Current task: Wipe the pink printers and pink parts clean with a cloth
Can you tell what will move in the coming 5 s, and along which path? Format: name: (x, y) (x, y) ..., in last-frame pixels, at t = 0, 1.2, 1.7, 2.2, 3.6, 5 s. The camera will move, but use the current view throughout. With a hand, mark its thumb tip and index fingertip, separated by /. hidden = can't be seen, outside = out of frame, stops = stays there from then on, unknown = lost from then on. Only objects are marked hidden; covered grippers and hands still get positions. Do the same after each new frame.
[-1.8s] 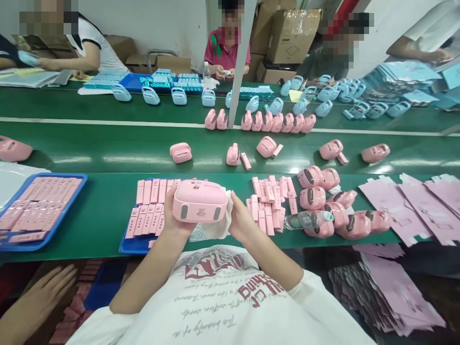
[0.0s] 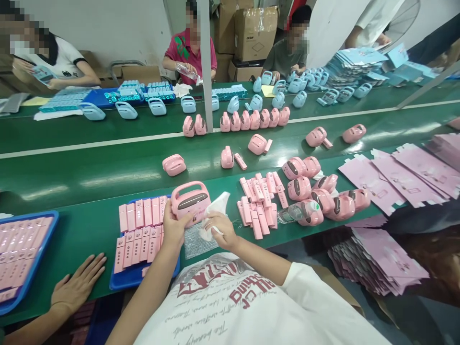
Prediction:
pink printer with handle: (190, 203) (157, 160) (167, 165) stops
pink printer with handle: (174, 165) (174, 165) (186, 168) (188, 213) (270, 195) (198, 212)
white cloth: (216, 211) (267, 217) hidden hidden (296, 199) (212, 226)
pink rectangular part: hidden (243, 188) (215, 179) (185, 170) stops
left hand: (197, 210)/(179, 195) (161, 173)/(141, 168) (185, 167)/(183, 166) (182, 205)/(181, 203) unknown
right hand: (206, 227)/(203, 234) (244, 205)/(248, 200) unknown

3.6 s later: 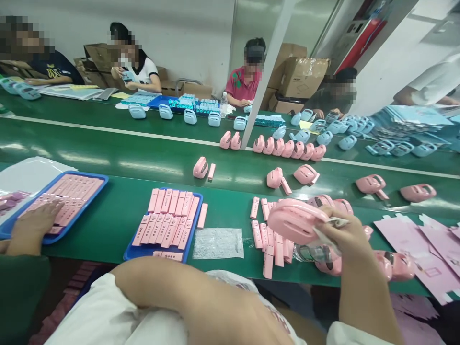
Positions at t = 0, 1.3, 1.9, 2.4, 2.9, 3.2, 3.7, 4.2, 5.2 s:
pink printer with handle: (296, 220) (223, 213) (232, 235) (224, 233) (238, 232) (234, 224) (234, 237) (239, 227) (225, 213)
white cloth: (329, 230) (239, 227) (241, 212) (244, 236) (244, 233) (242, 242) (238, 227) (259, 206) (249, 208)
right hand: (311, 223)/(319, 227) (233, 239)/(221, 226) (271, 226)/(244, 211) (247, 221)/(236, 216) (250, 216)/(246, 216) (250, 223)/(244, 222) (239, 235)/(231, 229) (265, 208)/(258, 209) (248, 219)/(243, 216)

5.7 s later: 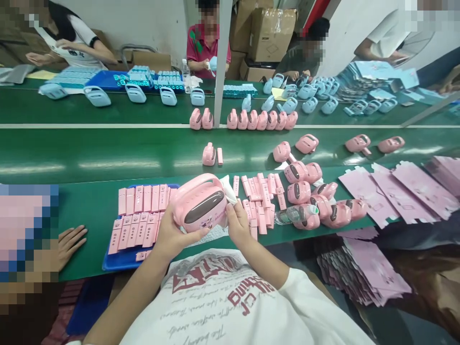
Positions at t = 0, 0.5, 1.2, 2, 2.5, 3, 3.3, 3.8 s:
pink printer with handle: (199, 203) (203, 204) (203, 212) (204, 208) (206, 200) (199, 198) (196, 197) (206, 202)
white cloth: (228, 191) (210, 216) (242, 207) (212, 206) (233, 184) (205, 205) (228, 195) (229, 221)
left hand: (208, 228)/(192, 195) (210, 225)/(195, 200) (206, 239)/(202, 199) (212, 224)/(207, 201) (192, 199)/(199, 193) (186, 191)/(201, 197) (182, 191)/(201, 193) (207, 210)/(200, 195)
right hand: (228, 204)/(220, 191) (212, 233)/(196, 219) (256, 188)/(239, 189) (211, 235)/(199, 233) (238, 195)/(222, 189) (201, 223)/(189, 220) (241, 183)/(235, 183) (222, 198)/(218, 206)

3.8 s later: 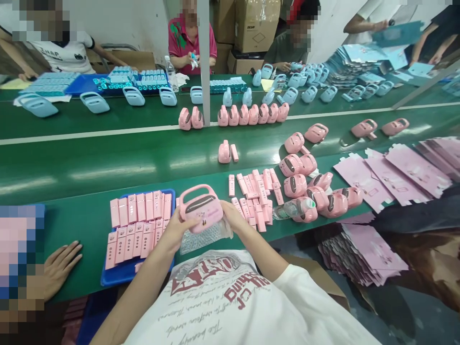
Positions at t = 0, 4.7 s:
pink printer with handle: (201, 208) (207, 160)
left hand: (201, 217)/(194, 201) (189, 220)/(183, 211)
right hand: (217, 201)/(214, 210) (242, 172)/(244, 169)

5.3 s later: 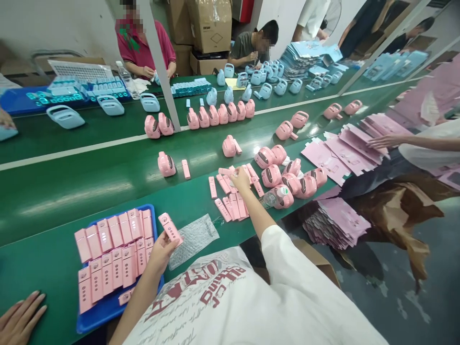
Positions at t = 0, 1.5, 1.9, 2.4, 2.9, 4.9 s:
white cloth: hidden (166, 251) (204, 216) (188, 215) (169, 266) (171, 223)
pink rectangular part: (170, 229) (175, 224) (173, 249) (173, 261) hidden (169, 249)
left hand: (180, 237)/(174, 228) (180, 275)/(189, 241) (172, 265)/(186, 229) (153, 261)/(186, 247) unknown
right hand: (232, 175)/(234, 170) (185, 254)/(166, 253) (205, 197)/(196, 191) (197, 222)/(181, 219) (183, 276)/(164, 277) (175, 243)/(163, 240)

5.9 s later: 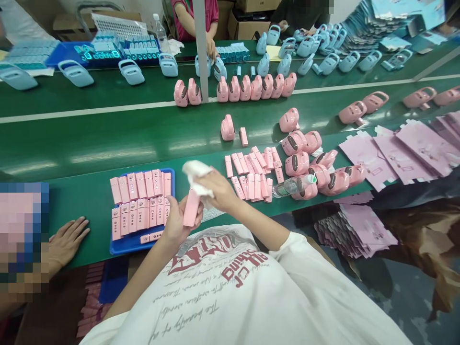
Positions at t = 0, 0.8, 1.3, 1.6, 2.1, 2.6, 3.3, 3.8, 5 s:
white cloth: (197, 177) (189, 192) (190, 189) (203, 199) (220, 188) (231, 181) (218, 212) (207, 187) (201, 193)
pink rectangular part: (192, 206) hidden hidden (198, 202) (162, 232) (161, 233) hidden hidden hidden
pink rectangular part: (229, 166) (229, 166) (229, 166) (229, 166) (217, 186) (224, 180) (199, 207) (197, 211) (187, 212)
left hand: (170, 190)/(199, 199) (192, 192)/(200, 205) unknown
right hand: (198, 198)/(187, 188) (195, 216)/(180, 204) (204, 197)/(193, 197) (197, 190)/(197, 180) (210, 176)/(213, 174) (226, 177)/(225, 168) (212, 210)/(211, 210) (209, 196)/(204, 192) (211, 198)/(202, 193)

